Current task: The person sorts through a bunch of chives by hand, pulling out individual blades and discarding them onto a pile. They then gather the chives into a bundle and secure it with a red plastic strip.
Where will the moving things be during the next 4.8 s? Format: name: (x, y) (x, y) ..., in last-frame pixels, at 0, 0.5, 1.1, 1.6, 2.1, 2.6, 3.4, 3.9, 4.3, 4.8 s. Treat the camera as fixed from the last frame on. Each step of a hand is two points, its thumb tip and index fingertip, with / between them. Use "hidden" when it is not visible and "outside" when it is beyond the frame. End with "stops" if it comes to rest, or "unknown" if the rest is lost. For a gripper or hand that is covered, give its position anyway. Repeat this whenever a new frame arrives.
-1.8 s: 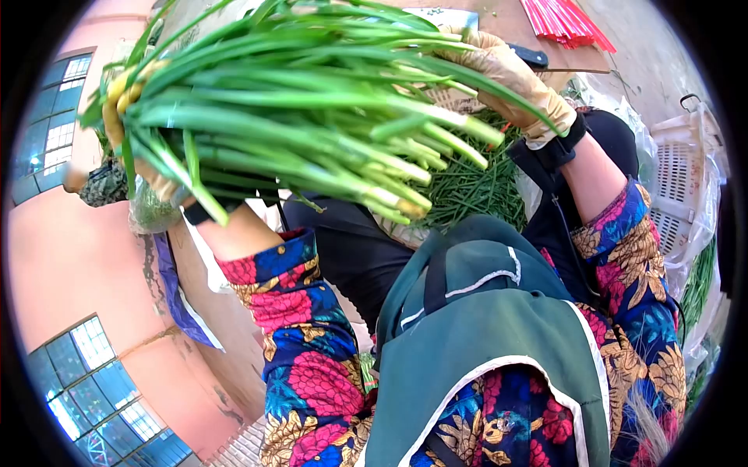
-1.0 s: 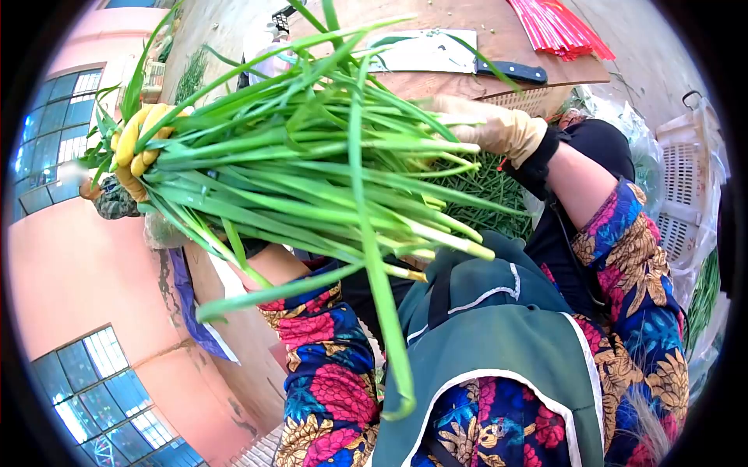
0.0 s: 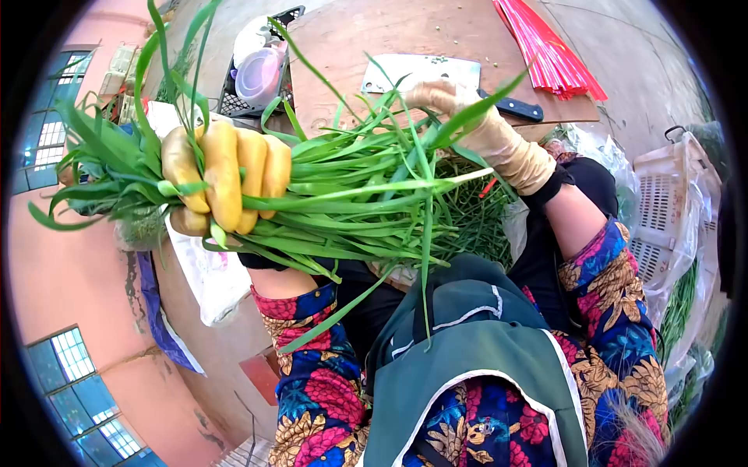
bunch of green chives: (310, 193) (308, 180) (287, 176) (292, 177) (298, 162) (332, 164) (379, 181) (437, 118) (394, 101) (373, 71)
left hand: (190, 229)/(195, 218) (221, 238)/(212, 239) (193, 204)/(196, 187) (184, 193)/(176, 179) (203, 128)/(205, 110) (243, 115)/(257, 69) (320, 66)/(326, 33) (275, 39)/(297, 6) (193, 116)/(206, 99) (333, 97)/(324, 100)
right hand: (434, 121)/(406, 101) (429, 148)/(415, 109) (443, 160)/(419, 112) (446, 118)/(434, 109) (427, 160)/(397, 79) (392, 89)/(365, 56) (342, 192)/(330, 46) (478, 51)/(445, 46) (356, 8)/(346, 9) (324, 25)/(330, 27)

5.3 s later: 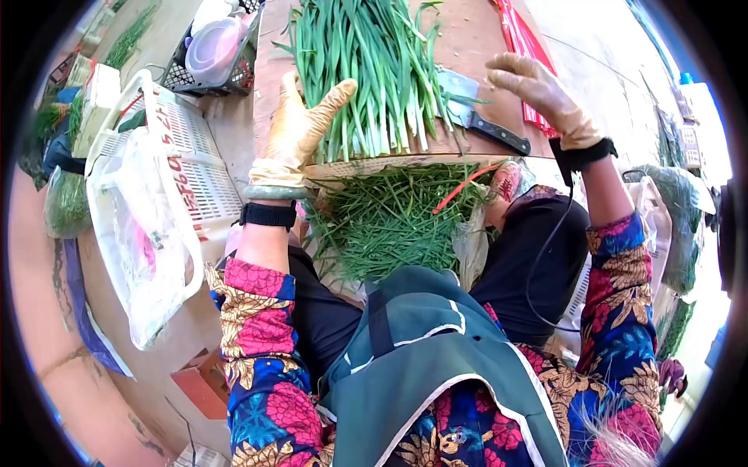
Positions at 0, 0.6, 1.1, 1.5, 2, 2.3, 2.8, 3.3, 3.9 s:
bunch of green chives: (365, 64) (367, 66) (364, 44) (342, 52) (344, 46) (344, 62) (341, 69) (333, 63) (341, 78)
left hand: (357, 89)/(296, 74) (335, 107)/(318, 78) (361, 80)/(346, 70) (336, 87)/(340, 80) (327, 77)/(341, 74) (322, 79)/(340, 77) (322, 79)/(335, 77) (326, 87)/(336, 83) (315, 80)/(323, 74)
right hand: (489, 71)/(486, 63) (429, 110)/(423, 127) (352, 124)/(374, 111) (331, 168)/(355, 133) (340, 105)/(359, 95) (385, 37)/(397, 38) (362, 32)/(369, 26) (337, 134)/(321, 124) (378, 121)/(386, 141)

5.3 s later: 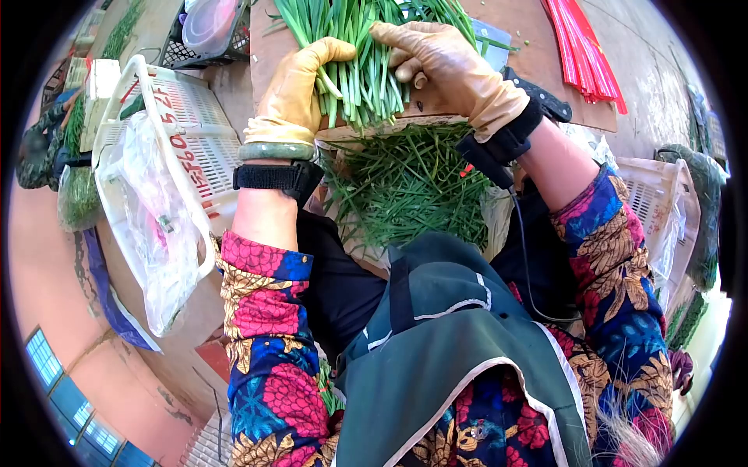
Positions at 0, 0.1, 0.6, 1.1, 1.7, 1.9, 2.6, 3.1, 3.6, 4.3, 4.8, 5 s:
bunch of green chives: (351, 35) (351, 30) (344, 23) (346, 19) (350, 23) (350, 27) (353, 33) (343, 20) (353, 20) (359, 4) (363, 4) (366, 4)
forked chive stalk: hidden hidden hidden hidden (378, 93) (377, 120) (400, 82) (378, 273) (566, 255) (637, 243) hidden hidden
left hand: (343, 41)/(356, 47) (348, 41)/(362, 46) (346, 39)/(354, 38) (374, 38)/(370, 29) (369, 49)/(350, 29) (365, 47)/(354, 29) (364, 40)/(361, 33) (364, 42)/(356, 30) (342, 35)/(350, 38) (317, 37)/(321, 44) (324, 38)/(330, 37) (350, 34)/(353, 34)
right hand: (375, 32)/(386, 51) (369, 36)/(380, 54) (395, 32)/(395, 38) (384, 52)/(378, 57) (370, 133)/(365, 145) (370, 161)/(369, 169) (407, 109)/(403, 136) (422, 276)/(421, 262) (641, 32)/(624, 6) (615, 261)/(622, 248) (655, 300)/(659, 297) (670, 270)/(670, 261)

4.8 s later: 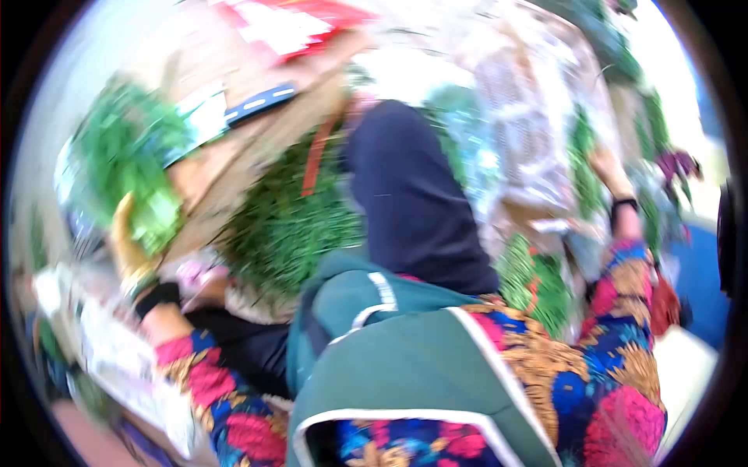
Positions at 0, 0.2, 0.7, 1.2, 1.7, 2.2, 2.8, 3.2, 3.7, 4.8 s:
bunch of green chives: (129, 158) (120, 168) (115, 175) (120, 183) (121, 183) (118, 181) (110, 188) (115, 189) (127, 185) (118, 179)
left hand: (123, 204)/(131, 194) (124, 197)/(131, 190) (128, 195)/(137, 188) (124, 196)/(135, 189) (123, 197)/(135, 191) (126, 196)/(135, 190) (127, 189)/(128, 180) (141, 193)/(132, 183) (141, 193)/(134, 183) (136, 191)/(133, 180)
right hand: (586, 142)/(589, 135) (566, 103)/(561, 95) (191, 136)/(206, 128) (175, 108)/(183, 94) (179, 144)/(187, 130) (192, 7)/(194, 9) (159, 198)/(148, 196) (168, 213)/(152, 209) (179, 218)/(171, 204) (155, 158)/(141, 149)

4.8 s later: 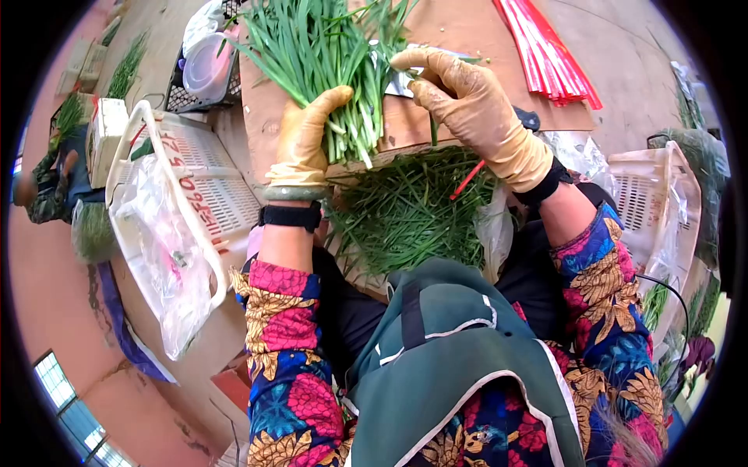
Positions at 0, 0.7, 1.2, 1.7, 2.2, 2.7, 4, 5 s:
bunch of green chives: (325, 64) (331, 49) (328, 55) (320, 54) (322, 62) (323, 62) (330, 81) (322, 81)
single chive blade: (435, 65) (696, 226) hidden hidden hidden hidden hidden hidden
single chive blade: hidden hidden hidden (397, 51) (426, 51) (691, 197) hidden hidden
left hand: (346, 92)/(337, 78) (322, 86)/(318, 81) (332, 87)/(323, 76) (328, 82)/(336, 82) (330, 88)/(335, 87) (327, 88)/(333, 87) (302, 85)/(309, 83) (321, 87)/(325, 90)
right hand: (419, 86)/(405, 63) (714, 259)/(716, 251) (682, 270)/(684, 258) (415, 74)/(424, 73) (471, 73)/(480, 72) (688, 241)/(690, 251) (397, 110)/(393, 123) (364, 114)/(372, 99)

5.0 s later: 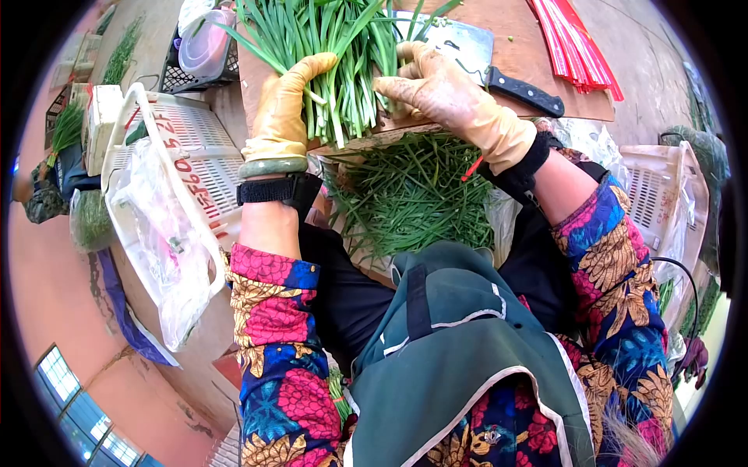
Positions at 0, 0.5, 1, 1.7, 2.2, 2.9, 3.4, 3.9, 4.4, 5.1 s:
bunch of green chives: (327, 49) (331, 47) (332, 52) (339, 59) (339, 59) (337, 52) (330, 38) (335, 43) (333, 47) (290, 11)
left hand: (326, 54)/(330, 60) (331, 57)/(334, 59) (362, 81)/(335, 51) (358, 75)/(342, 54) (361, 76)/(346, 50) (365, 74)/(335, 43) (362, 74)/(330, 42) (370, 65)/(330, 40) (368, 62)/(352, 48) (365, 56)/(324, 47)
right hand: (374, 86)/(383, 70) (372, 87)/(376, 80) (376, 82)/(363, 57) (385, 106)/(375, 90) (425, 136)/(366, 132) (402, 68)/(418, 67) (413, 65)/(437, 63) (380, 104)/(378, 92) (388, 80)/(394, 89) (391, 60)/(385, 66)

